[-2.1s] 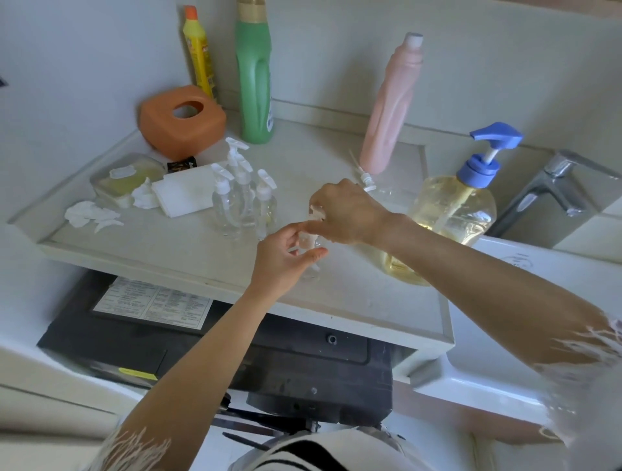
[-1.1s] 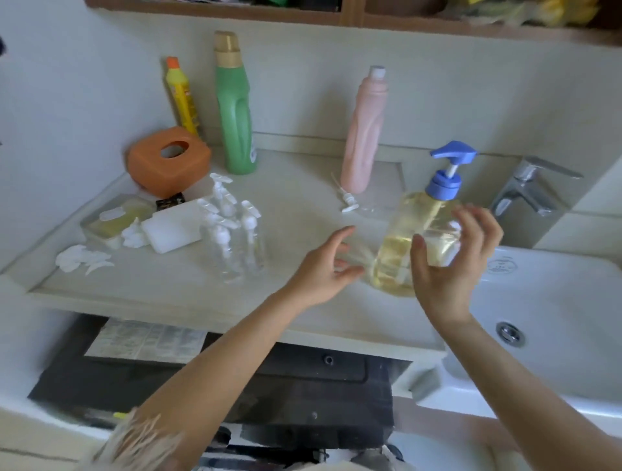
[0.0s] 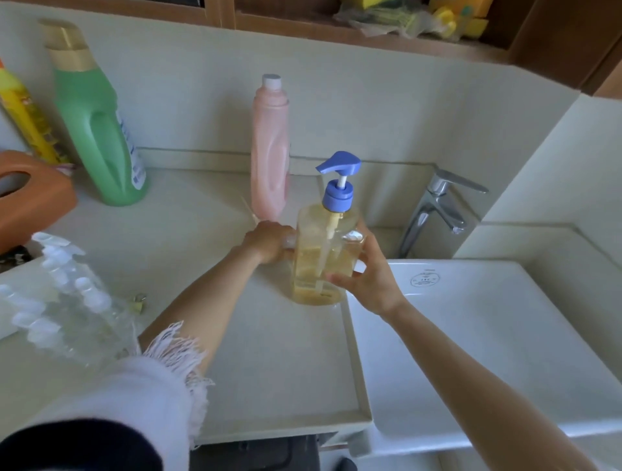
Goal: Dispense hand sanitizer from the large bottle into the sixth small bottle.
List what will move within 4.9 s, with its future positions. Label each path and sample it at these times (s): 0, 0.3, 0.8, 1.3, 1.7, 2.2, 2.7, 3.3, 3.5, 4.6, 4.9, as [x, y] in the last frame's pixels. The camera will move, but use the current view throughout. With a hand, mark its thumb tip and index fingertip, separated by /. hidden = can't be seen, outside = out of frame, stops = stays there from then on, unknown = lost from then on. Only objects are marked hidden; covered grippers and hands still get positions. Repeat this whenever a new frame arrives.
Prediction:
large sanitizer bottle with blue pump: [326, 248] [330, 251] [324, 262] [326, 261] [330, 259] [329, 260] [325, 257] [327, 260] [329, 278] [334, 310] [336, 308]
small clear uncapped bottle: [290, 243] [279, 266] [234, 287] [268, 224] [298, 208] [296, 215] [297, 211] [291, 217] [292, 239] [298, 286] [306, 289]
white pump head with dip tube: [255, 218] [231, 244] [178, 312] stops
left hand: [297, 252]/[291, 244] [277, 278]/[263, 270] [229, 292]/[220, 277] [290, 225]/[282, 208] [316, 217]/[304, 187] [318, 220]/[302, 197] [319, 206]/[307, 189] [317, 198]/[303, 184] [320, 220]/[306, 201] [316, 264]/[308, 241] [304, 242]/[331, 245]
right hand: [325, 275]/[348, 226] [327, 273]/[356, 229] [332, 285]/[352, 243] [350, 173]/[341, 148] [352, 177]/[338, 159] [346, 194]/[328, 173] [344, 208]/[337, 171] [325, 201]/[329, 159] [329, 215]/[334, 170] [373, 245]/[346, 198] [371, 231]/[349, 194]

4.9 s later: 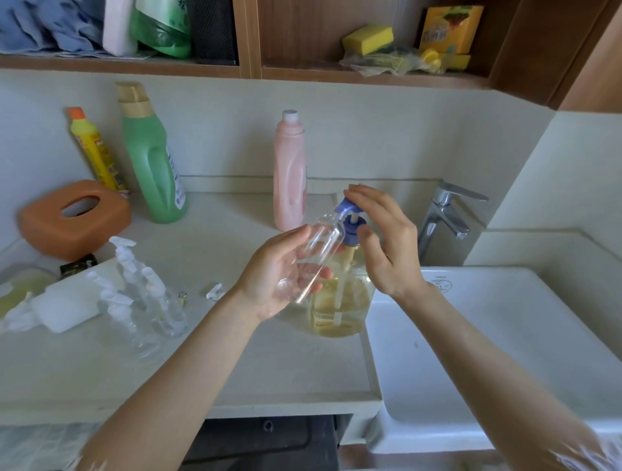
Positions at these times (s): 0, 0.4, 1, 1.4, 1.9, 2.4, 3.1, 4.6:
large sanitizer bottle with blue pump: [342, 286] [340, 287] [340, 289] [341, 286] [349, 287] [354, 288] [359, 291] [351, 289]
small clear uncapped bottle: [315, 258] [311, 265] [308, 255] [308, 256] [307, 257] [311, 261] [319, 269] [297, 248]
left hand: [314, 228]/[335, 233] [314, 236]/[335, 243] [325, 240]/[323, 221] [317, 230]/[325, 224] [321, 231]/[327, 226] [330, 238]/[322, 225] [328, 229]/[337, 227] [316, 230]/[312, 222]
right hand: [368, 222]/[349, 194] [367, 237]/[346, 208] [374, 217]/[351, 194] [365, 223]/[346, 197] [364, 224]/[345, 193] [361, 219]/[342, 200] [362, 208]/[338, 197] [356, 217]/[333, 203]

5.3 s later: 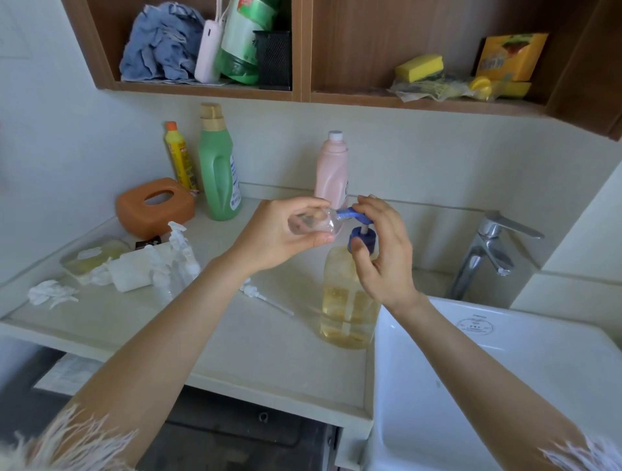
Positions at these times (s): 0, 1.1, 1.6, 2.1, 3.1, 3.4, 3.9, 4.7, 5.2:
small clear uncapped bottle: [313, 221] [311, 250] [311, 257] [311, 258] [308, 261] [313, 261] [314, 269] [283, 211] [292, 239]
left hand: [336, 237]/[332, 203] [335, 237]/[331, 220] [334, 243]/[331, 230] [328, 233]/[331, 227] [320, 235]/[331, 238] [329, 243]/[331, 247] [325, 259]/[331, 246] [298, 198]/[293, 166] [307, 227]/[309, 206]
right hand: [361, 235]/[357, 207] [365, 238]/[357, 210] [369, 247]/[354, 218] [362, 233]/[353, 209] [364, 225]/[356, 207] [372, 228]/[359, 209] [371, 237]/[352, 210] [355, 220]/[337, 212] [365, 220]/[358, 188]

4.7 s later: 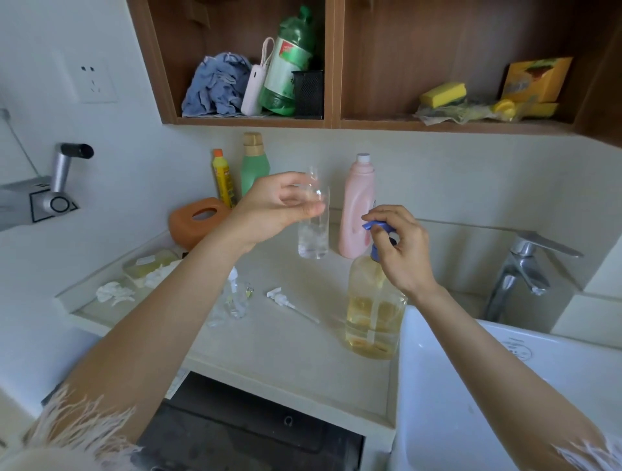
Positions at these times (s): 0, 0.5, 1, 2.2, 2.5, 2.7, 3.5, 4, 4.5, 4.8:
small clear uncapped bottle: [313, 218] [321, 246] [344, 253] [341, 242] [346, 242] [343, 247] [336, 257] [333, 262] [340, 266] [336, 272]
left hand: [326, 207]/[322, 181] [334, 235]/[336, 217] [360, 240]/[366, 224] [359, 256]/[357, 231] [361, 255]/[354, 229] [359, 259]/[351, 231] [353, 245]/[353, 237] [345, 233]/[359, 245] [348, 236]/[365, 247] [346, 245]/[360, 255]
right hand: [379, 230]/[362, 222] [388, 229]/[381, 200] [386, 235]/[376, 218] [386, 239]/[381, 218] [389, 239]/[380, 226] [388, 242]/[374, 233] [388, 241]/[382, 223] [385, 241]/[376, 227] [391, 233]/[378, 224] [388, 246]/[373, 232]

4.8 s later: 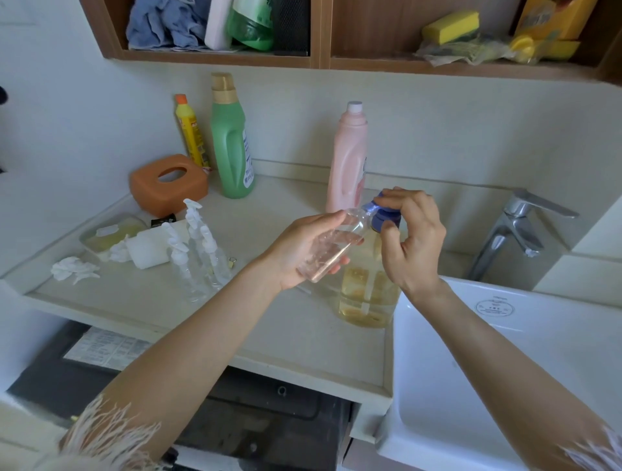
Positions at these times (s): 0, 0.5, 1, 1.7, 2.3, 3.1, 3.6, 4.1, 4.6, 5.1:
small clear uncapped bottle: [332, 247] [336, 244] [333, 246] [335, 236] [331, 241] [332, 246] [336, 241] [333, 242] [333, 233] [332, 237]
left hand: [345, 216]/[358, 226] [352, 218]/[365, 218] [352, 228]/[360, 224] [365, 231]/[348, 208] [353, 223]/[354, 213] [350, 228]/[353, 229] [351, 212]/[361, 214] [353, 227]/[352, 222] [357, 221]/[353, 212] [356, 226]/[350, 214]
right hand: [394, 216]/[375, 200] [400, 201]/[382, 188] [399, 211]/[375, 197] [393, 204]/[379, 184] [393, 214]/[374, 199] [398, 214]/[377, 197] [405, 200]/[383, 185] [395, 213]/[379, 197] [397, 203]/[381, 183] [389, 219]/[376, 194]

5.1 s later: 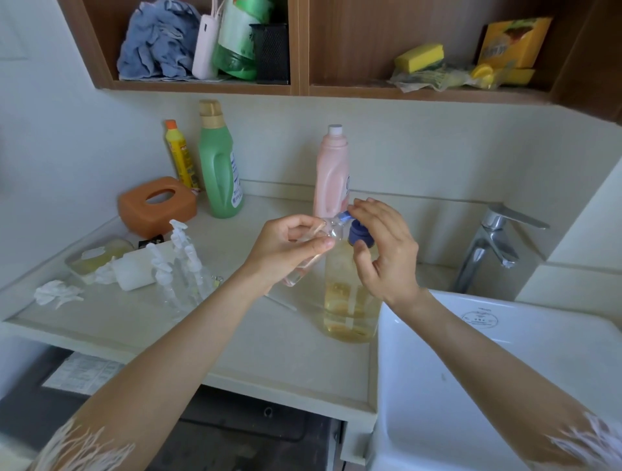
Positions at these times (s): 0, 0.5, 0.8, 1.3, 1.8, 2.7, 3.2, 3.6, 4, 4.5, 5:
small clear uncapped bottle: [311, 252] [312, 246] [312, 254] [311, 251] [314, 260] [315, 263] [315, 255] [316, 257] [314, 263] [305, 251] [301, 238]
left hand: [333, 241]/[327, 229] [330, 234]/[329, 223] [333, 242]/[330, 231] [331, 230]/[334, 224] [328, 238]/[337, 233] [328, 238]/[341, 233] [330, 228]/[338, 224] [337, 240]/[333, 235] [335, 243]/[333, 239] [319, 238]/[316, 221] [301, 221]/[310, 209]
right hand: [364, 234]/[351, 209] [365, 228]/[359, 196] [366, 243]/[357, 207] [361, 227]/[357, 192] [369, 236]/[355, 208] [359, 238]/[347, 212] [362, 232]/[356, 195] [367, 233]/[360, 204] [371, 228]/[357, 208] [367, 238]/[355, 203] [364, 242]/[356, 202]

